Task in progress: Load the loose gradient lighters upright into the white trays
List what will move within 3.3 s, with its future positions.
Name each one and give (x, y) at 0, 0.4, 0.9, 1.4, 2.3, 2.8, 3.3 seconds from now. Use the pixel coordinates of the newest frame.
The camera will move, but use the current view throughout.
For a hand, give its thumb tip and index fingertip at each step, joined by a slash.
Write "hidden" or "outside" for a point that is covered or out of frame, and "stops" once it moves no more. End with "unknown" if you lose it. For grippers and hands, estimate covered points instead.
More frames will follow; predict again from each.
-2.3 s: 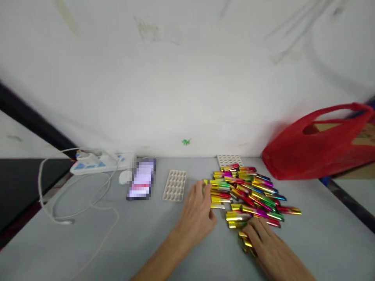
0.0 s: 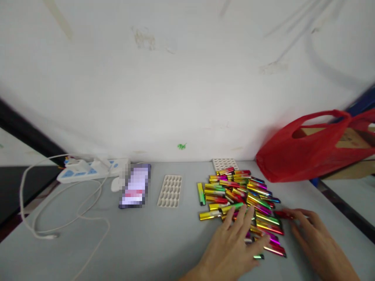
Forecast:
white plastic tray: (170, 190) (170, 190) (170, 189) (173, 189) (178, 192) stops
left hand: (261, 264)/(269, 234) (258, 270)/(252, 219) (178, 182)/(174, 171) (180, 186)/(178, 174) (185, 190)/(184, 175) stops
right hand: (290, 221)/(284, 212) (281, 217)/(276, 208) (255, 247)/(249, 234) (248, 256)/(242, 239) (239, 195)/(244, 191) (258, 216)/(254, 208) (276, 246)/(269, 245)

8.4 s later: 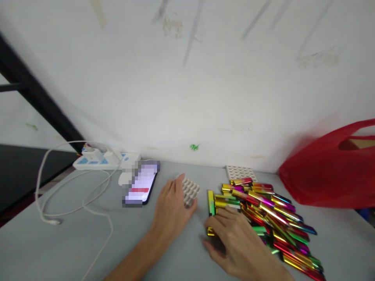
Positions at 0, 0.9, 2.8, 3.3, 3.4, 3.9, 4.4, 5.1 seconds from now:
white plastic tray: (186, 193) (190, 210) (178, 237) (184, 239) (187, 244) (201, 230) stops
gold-silver lighter: (216, 232) (216, 232) (216, 232) (215, 234) (217, 233) (219, 208) (224, 195) (227, 215)
left hand: (191, 197)/(187, 177) (201, 200)/(198, 183) (234, 220)/(197, 115) (195, 215)/(195, 196) (195, 214)/(195, 200) (192, 205)/(198, 197) (202, 221)/(204, 196) (199, 224)/(202, 197)
right hand: (210, 237)/(210, 237) (216, 217)/(211, 217) (220, 212)/(216, 214) (214, 238)/(213, 236) (215, 235)/(213, 235) (227, 200)/(230, 207) (232, 196)/(222, 190) (225, 219)/(215, 201)

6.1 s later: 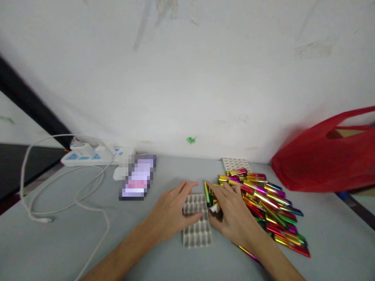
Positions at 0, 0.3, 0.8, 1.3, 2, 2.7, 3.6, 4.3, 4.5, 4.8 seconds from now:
white plastic tray: (196, 221) (196, 221) (195, 220) (196, 220) (196, 221) (195, 218) (192, 213) stops
gold-green lighter: (208, 194) (209, 196) (210, 200) (228, 181) hidden hidden hidden hidden hidden hidden
gold-silver lighter: (216, 208) (216, 209) (223, 214) (240, 196) (245, 190) (250, 190) hidden hidden (283, 269) (272, 239)
gold-magenta lighter: (248, 254) (248, 254) (248, 254) (248, 254) (248, 254) (248, 254) hidden hidden (257, 235) (257, 217)
left hand: (199, 213)/(199, 189) (199, 214)/(200, 189) (199, 212)/(199, 189) (199, 214)/(199, 190) (200, 213)/(199, 191) (198, 210)/(199, 191) (219, 233)/(223, 229) (229, 220)/(230, 215) (224, 220)/(225, 211) (199, 194)/(203, 189)
right hand: (213, 212)/(205, 185) (214, 213)/(206, 186) (213, 214)/(210, 191) (224, 192)/(232, 175) (239, 181)/(245, 180) (249, 187)/(241, 175) unknown

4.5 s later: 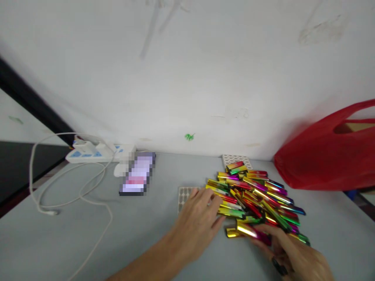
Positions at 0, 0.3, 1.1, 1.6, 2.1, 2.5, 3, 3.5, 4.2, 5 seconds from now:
white plastic tray: (189, 210) (191, 210) (193, 217) (190, 219) (191, 219) (197, 221) (197, 220) stops
gold-silver lighter: (279, 267) (270, 237) (206, 179) (206, 189) (209, 195) (210, 198) (207, 202) (204, 202) (206, 202) (213, 203)
gold-magenta lighter: (254, 233) (255, 214) (251, 219) stops
left hand: (222, 217)/(222, 208) (197, 191)/(200, 186) (195, 194)/(193, 191) (193, 193)/(193, 195) (193, 194)/(192, 196) (193, 193)/(191, 197) (193, 193)/(191, 197) (194, 193)/(192, 198) (193, 194)/(192, 198) (197, 202)/(196, 194)
right hand: (262, 241)/(259, 228) (263, 229)/(259, 215) (204, 178)/(203, 189) (205, 187)/(202, 200) (203, 196)/(205, 209) (203, 197)/(207, 213) (201, 199)/(204, 213) (198, 203)/(201, 215) (200, 201)/(205, 216) (216, 195)/(218, 217)

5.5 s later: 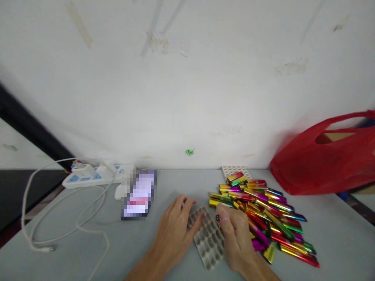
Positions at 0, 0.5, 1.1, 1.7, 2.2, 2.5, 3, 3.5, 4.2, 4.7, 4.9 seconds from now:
white plastic tray: (207, 237) (208, 237) (208, 237) (208, 237) (208, 233) (202, 224) stops
gold-silver lighter: (219, 219) (219, 227) (227, 230) (228, 233) (222, 211) (230, 204) (230, 205) (227, 205) (222, 203) (223, 209) (223, 209)
left hand: (199, 212)/(198, 207) (185, 198)/(183, 197) (188, 201)/(186, 197) (181, 192)/(170, 173) (201, 230)/(203, 208) (197, 218)/(200, 203) (197, 217)/(201, 198) (195, 218)/(197, 191) (196, 218)/(201, 200) stops
right hand: (220, 211)/(225, 234) (222, 221)/(226, 242) (231, 223)/(229, 242) (231, 224)/(229, 241) (225, 200)/(228, 229) (233, 188)/(225, 219) (234, 190)/(235, 221) (233, 193)/(234, 220) (227, 190)/(224, 215) (224, 197)/(229, 225) (224, 199)/(229, 226)

